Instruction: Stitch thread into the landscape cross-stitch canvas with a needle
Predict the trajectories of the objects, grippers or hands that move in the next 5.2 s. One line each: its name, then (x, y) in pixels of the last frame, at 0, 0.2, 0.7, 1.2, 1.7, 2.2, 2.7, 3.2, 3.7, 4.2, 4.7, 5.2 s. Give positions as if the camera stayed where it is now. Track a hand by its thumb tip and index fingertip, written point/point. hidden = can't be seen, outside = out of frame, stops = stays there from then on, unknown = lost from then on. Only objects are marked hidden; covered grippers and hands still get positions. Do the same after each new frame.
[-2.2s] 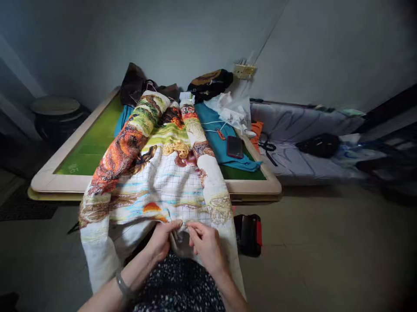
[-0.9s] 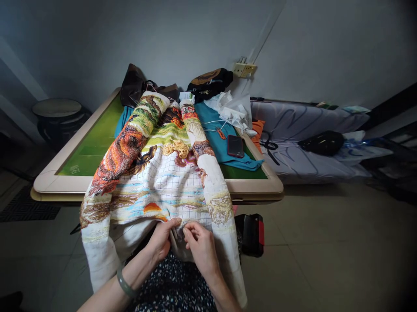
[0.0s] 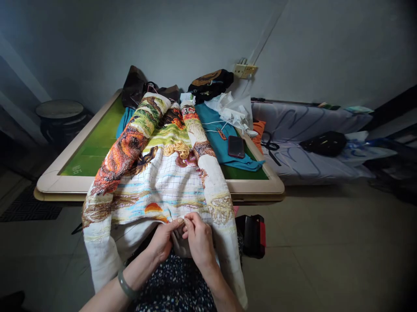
needle with pale thread: (184, 218) (216, 206) (188, 224) (186, 225) (184, 226) (184, 225) (185, 218) (222, 217) (186, 225) stops
right hand: (187, 218)/(183, 221) (218, 207)/(214, 209) (191, 227)/(188, 229) (191, 226)/(183, 227) (186, 228)/(185, 234) (186, 225)/(184, 232) (186, 219)/(183, 220) (225, 215)/(221, 221) (191, 227)/(184, 227) (188, 227)/(185, 228) (185, 224)/(184, 234) (185, 224)/(185, 233)

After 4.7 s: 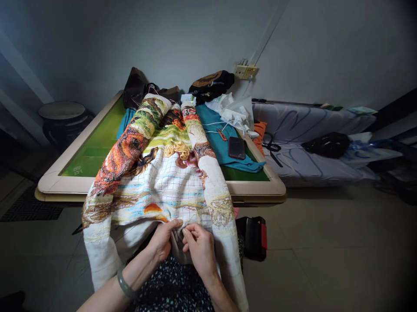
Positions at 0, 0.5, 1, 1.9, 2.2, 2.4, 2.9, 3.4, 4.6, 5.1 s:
needle with pale thread: (183, 227) (184, 226) (184, 226) (186, 219) (249, 211) (212, 218) (187, 226) stops
right hand: (184, 226)/(183, 235) (185, 226)/(184, 234) (185, 228)/(183, 235) (189, 216)/(186, 222) (249, 208)/(245, 209) (214, 215)/(211, 222) (190, 228)/(184, 228) (188, 227)/(184, 230) stops

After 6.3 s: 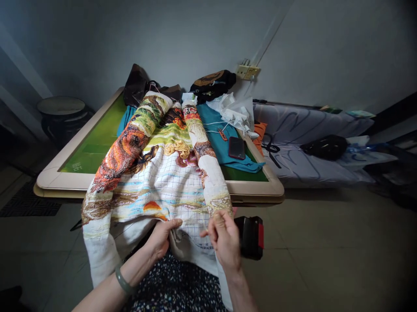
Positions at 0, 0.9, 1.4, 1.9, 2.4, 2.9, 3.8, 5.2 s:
needle with pale thread: (213, 216) (185, 224) (183, 226) (186, 221) (231, 203) (187, 223) (185, 223) (184, 225)
right hand: (215, 212)/(213, 219) (187, 224)/(183, 228) (186, 226)/(184, 233) (188, 221)/(187, 219) (233, 202)/(229, 205) (190, 225)/(185, 225) stops

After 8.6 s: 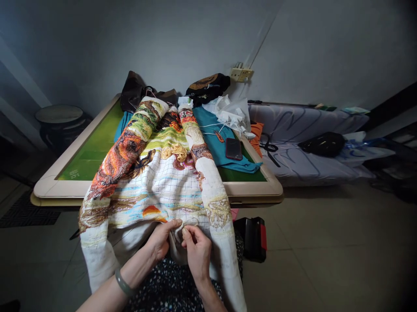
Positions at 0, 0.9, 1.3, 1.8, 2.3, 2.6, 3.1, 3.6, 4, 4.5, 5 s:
needle with pale thread: (183, 227) (183, 227) (184, 229) (184, 228) (184, 228) (184, 229) (184, 229) (184, 229) (184, 229) (185, 224) (203, 208)
right hand: (185, 228)/(181, 230) (187, 227)/(183, 232) (186, 231)/(183, 232) (187, 230)/(183, 232) (187, 229)/(183, 232) (186, 228)/(183, 232) (187, 232)/(183, 231) (188, 232)/(183, 231) (188, 230)/(184, 230) (188, 224)/(189, 223) (205, 206)/(202, 211)

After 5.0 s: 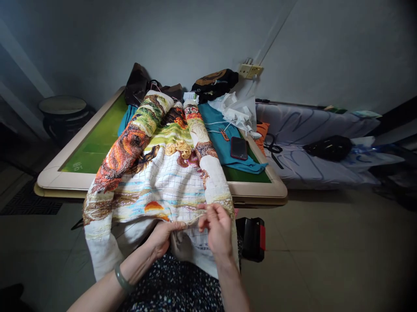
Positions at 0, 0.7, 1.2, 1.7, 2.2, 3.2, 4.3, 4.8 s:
needle with pale thread: (207, 207) (195, 223) (186, 225) (185, 226) (185, 227) (185, 220) (192, 226) (185, 226)
left hand: (187, 224)/(186, 214) (186, 223)/(184, 218) (185, 223)/(185, 218) (185, 221)/(185, 219) (185, 222)/(183, 224) (183, 222)/(185, 218) stops
right hand: (209, 204)/(206, 210) (198, 222)/(196, 226) (190, 228)/(184, 228) (188, 229)/(184, 233) (188, 228)/(184, 231) (187, 219)/(186, 223) (194, 225)/(193, 232) (189, 230)/(183, 228)

